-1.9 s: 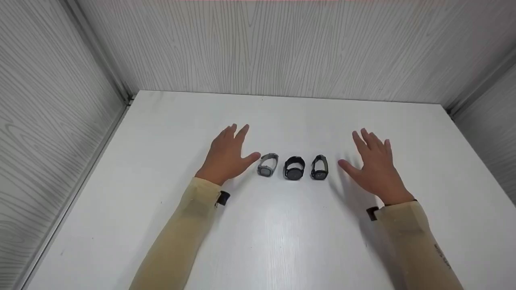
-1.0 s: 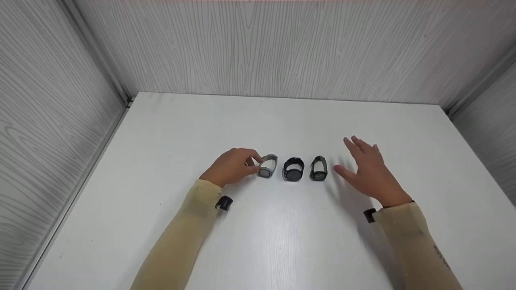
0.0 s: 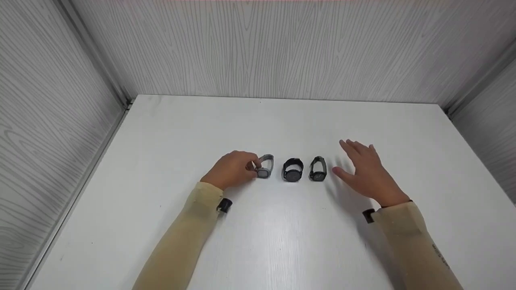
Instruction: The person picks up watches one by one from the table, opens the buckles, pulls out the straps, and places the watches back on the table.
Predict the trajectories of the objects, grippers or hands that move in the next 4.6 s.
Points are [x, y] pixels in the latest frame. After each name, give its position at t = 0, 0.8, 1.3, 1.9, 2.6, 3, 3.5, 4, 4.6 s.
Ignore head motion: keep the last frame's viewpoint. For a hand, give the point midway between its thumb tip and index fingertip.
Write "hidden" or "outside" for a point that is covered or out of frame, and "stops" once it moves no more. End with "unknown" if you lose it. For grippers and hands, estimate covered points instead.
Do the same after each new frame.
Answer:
gray wristwatch: [264, 168] [264, 165] [266, 151] [273, 146] [279, 145] [290, 154] [298, 163] [303, 162] [292, 164]
left hand: [254, 168] [255, 164] [257, 153] [263, 150] [269, 153] [277, 161] [285, 171] [296, 153] [289, 160]
right hand: [334, 152] [334, 153] [332, 155] [331, 158] [325, 153] [307, 141] [301, 149] [306, 145] [298, 150]

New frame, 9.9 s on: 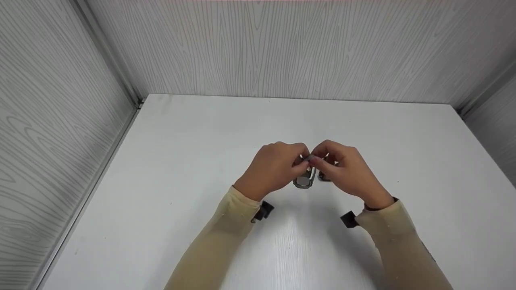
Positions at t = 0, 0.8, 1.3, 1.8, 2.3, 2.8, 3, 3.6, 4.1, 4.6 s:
left hand: [304, 157] [306, 157] [308, 156] [310, 153] [313, 157] [313, 158] [312, 157] [314, 152] [312, 155] [309, 156]
right hand: [306, 156] [309, 156] [308, 154] [311, 148] [314, 151] [315, 153] [314, 152] [316, 147] [313, 152] [310, 152]

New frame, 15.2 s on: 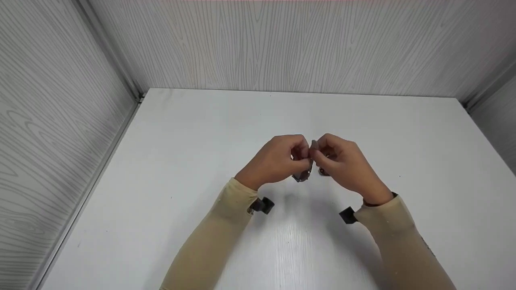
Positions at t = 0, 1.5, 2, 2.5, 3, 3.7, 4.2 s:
left hand: [302, 157] [310, 152] [309, 152] [311, 145] [310, 141] [306, 136] [310, 142]

